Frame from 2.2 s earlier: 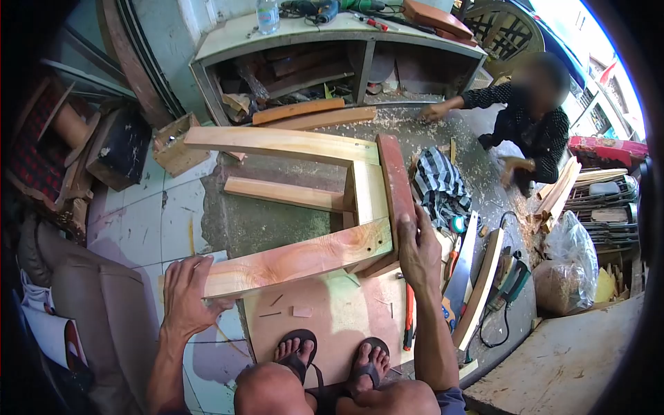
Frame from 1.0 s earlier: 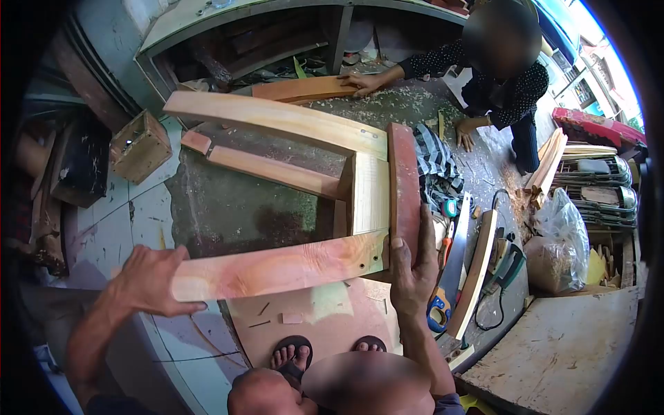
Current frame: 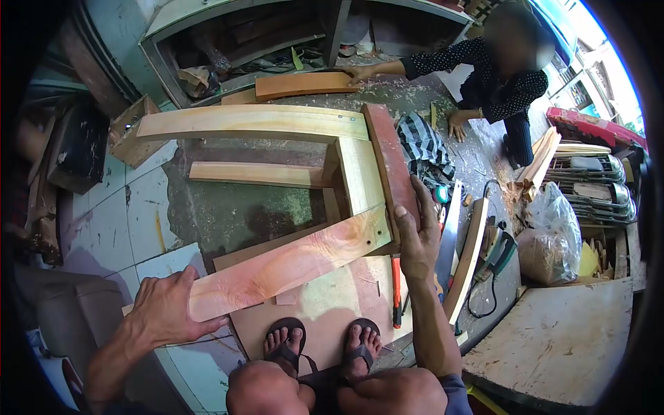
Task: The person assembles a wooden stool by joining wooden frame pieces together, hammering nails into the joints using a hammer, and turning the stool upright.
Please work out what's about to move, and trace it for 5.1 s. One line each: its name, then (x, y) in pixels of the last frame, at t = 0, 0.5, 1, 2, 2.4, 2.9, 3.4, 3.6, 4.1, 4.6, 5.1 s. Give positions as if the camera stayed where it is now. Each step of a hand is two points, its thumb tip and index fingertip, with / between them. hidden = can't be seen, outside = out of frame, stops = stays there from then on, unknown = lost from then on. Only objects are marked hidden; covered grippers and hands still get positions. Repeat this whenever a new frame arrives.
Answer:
wooden stool with red-brown seat: (316, 194) (315, 191) (314, 188) (303, 195) (300, 197) (304, 193) (311, 185) (312, 184) (311, 188) (320, 197) (323, 189)
left hand: (223, 326)/(195, 270) (225, 328)/(196, 274) (220, 324)/(190, 274) (225, 315)/(198, 278) (217, 321)/(192, 282) (220, 321)/(192, 280) (221, 320)/(191, 273) (226, 323)/(192, 270) (241, 315)/(221, 258) (361, 265)/(382, 224) (360, 261)/(387, 222)

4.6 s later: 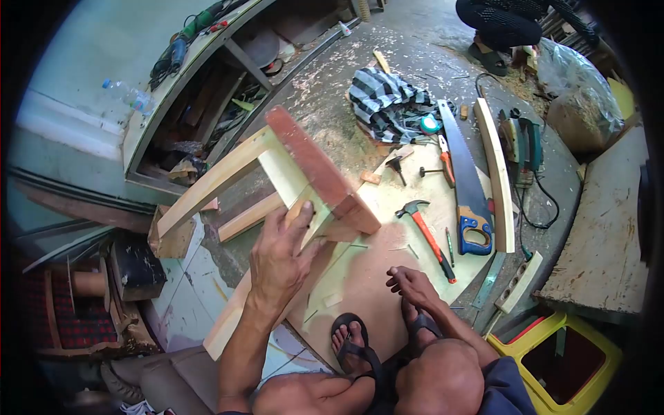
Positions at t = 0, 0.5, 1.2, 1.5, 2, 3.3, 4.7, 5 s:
orange-handled claw hammer: (425, 232) (425, 232) (425, 232) (425, 232) (425, 232) (437, 199) (401, 215) (399, 205)
steel nail: hidden hidden hidden hidden (381, 267) (350, 175) (360, 183) (360, 183)
left hand: (317, 248)/(305, 206) (321, 244)/(310, 201) (317, 244)/(308, 201) (318, 244)/(305, 203) (352, 290)/(345, 264) (296, 213)/(294, 203) (261, 317)/(224, 270) (253, 317)/(230, 287)
right hand: (395, 266)/(391, 274) (424, 152)/(423, 150) (406, 122)/(408, 124) (409, 131)/(412, 131) (370, 285)/(364, 277) (436, 249)/(437, 231) (414, 260)/(412, 232) (412, 255)/(410, 228)

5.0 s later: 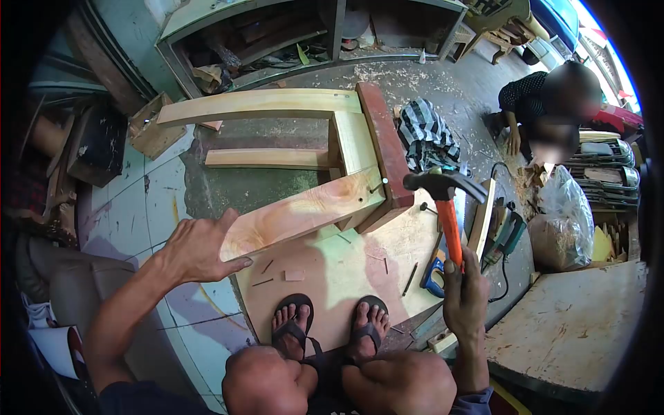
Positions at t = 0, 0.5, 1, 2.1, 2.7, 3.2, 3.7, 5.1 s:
wooden stool with red-brown seat: (316, 168) (315, 164) (322, 168) (321, 169) (323, 170) (323, 170) (322, 173) (328, 174)
orange-handled claw hammer: (449, 223) (501, 223) (483, 204) (447, 217) (594, 257) (440, 221) (539, 244) (431, 229)
left hand: (247, 261)/(233, 216) (245, 265)/(223, 224) (261, 274)/(235, 235) (282, 281)/(248, 247) (282, 284)/(247, 250) (287, 287)/(250, 247) (286, 290)/(254, 260) (289, 288)/(255, 257)
right hand: (448, 263)/(452, 243) (486, 261)/(483, 242) (478, 238)/(468, 234) (454, 261)/(460, 256) (515, 247)/(506, 248) (470, 258)/(473, 258) (475, 252)/(481, 252) (440, 260)/(448, 266)

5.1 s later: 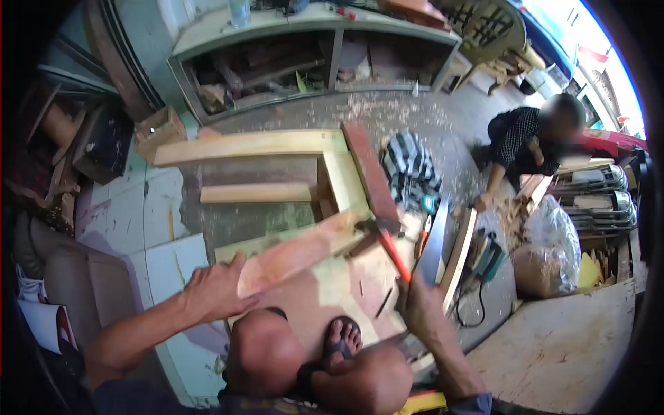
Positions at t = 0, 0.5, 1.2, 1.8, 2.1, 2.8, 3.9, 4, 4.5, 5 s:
orange-handled claw hammer: (393, 253) (356, 304) (358, 296) (358, 296) (358, 296) (347, 305) (456, 260) (431, 259) (418, 258) (527, 341)
steel nail: hidden hidden hidden hidden (344, 276) (351, 219) (361, 229) (361, 230) (355, 231) (355, 231)
left hand: (261, 294)/(235, 265) (314, 261)/(299, 227) (353, 211)/(343, 221) (345, 209)/(337, 196) (367, 276)/(372, 268) (359, 228)/(359, 223) (361, 238)/(362, 227) (360, 242)/(360, 230) (295, 274)/(283, 242) (296, 276)/(283, 245)
right hand: (402, 282)/(411, 288) (366, 311)/(365, 324) (416, 189)/(416, 190) (427, 242)/(425, 236) (362, 287)/(359, 280) (360, 319)/(367, 311) (441, 298)/(446, 302) (429, 289)/(435, 294) (438, 304)/(444, 305) (431, 306)/(434, 308)

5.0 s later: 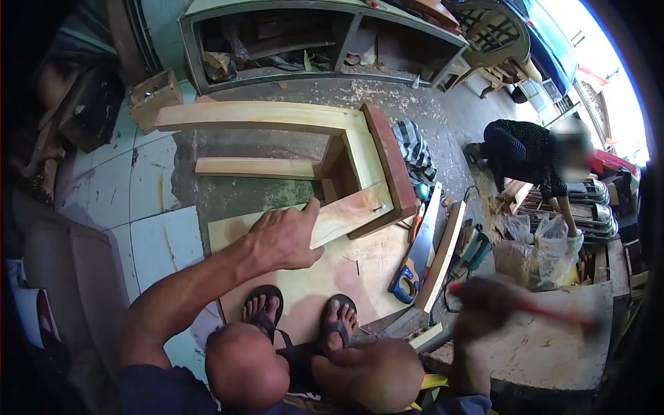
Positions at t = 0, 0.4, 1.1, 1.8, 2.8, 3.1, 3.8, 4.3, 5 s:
wooden stool with red-brown seat: (316, 176) (314, 177) (313, 175) (316, 179) (322, 183) (325, 183) (331, 178) stops
orange-handled claw hammer: (534, 308) (418, 242) (499, 247) (408, 246) (420, 252) (385, 287) (389, 279) stops
left hand: (317, 248)/(303, 216) (315, 254)/(303, 220) (314, 244)/(304, 210) (313, 252)/(304, 220) (318, 252)/(306, 214) (322, 257)/(332, 209) (374, 234)/(390, 202) (367, 233)/(390, 199) (371, 232)/(386, 197)
right hand: (443, 281)/(444, 283) (427, 286)/(427, 291) (436, 272)/(439, 278) (418, 278)/(424, 284) (420, 274)/(407, 295) (382, 296)/(372, 312) (390, 229)/(391, 233) (403, 193)/(401, 192) (423, 186)/(422, 186)

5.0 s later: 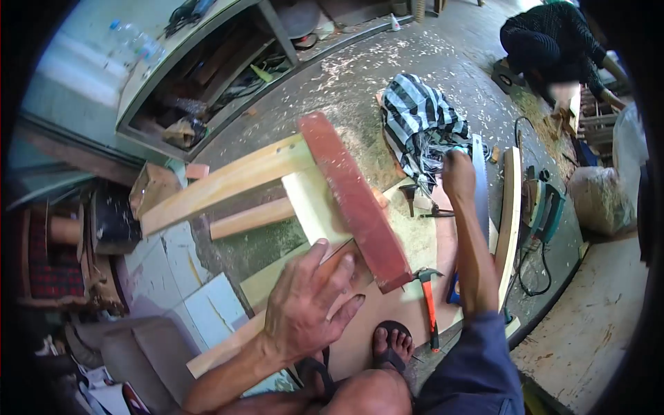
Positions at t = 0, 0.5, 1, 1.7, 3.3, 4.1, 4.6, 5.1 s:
orange-handled claw hammer: (430, 303) (427, 304) (425, 304) (399, 332) hidden (405, 334) (518, 391) (429, 393)
steel nail: hidden hidden (336, 278) (335, 288) (334, 294) (337, 305) (333, 304) (323, 317)
left hand: (349, 299)/(345, 256) (321, 342)/(330, 342) (305, 283)/(314, 276) (308, 294)/(315, 287) (315, 298)/(313, 292) (318, 304)/(315, 299) (311, 302)/(309, 295) (301, 316)/(301, 309)
right hand: (450, 158)/(450, 157) (383, 357)/(392, 333) (421, 331)/(433, 320) (407, 359)/(425, 341) outside (402, 364)/(409, 366) (436, 401)/(435, 400) (415, 407)/(413, 406)

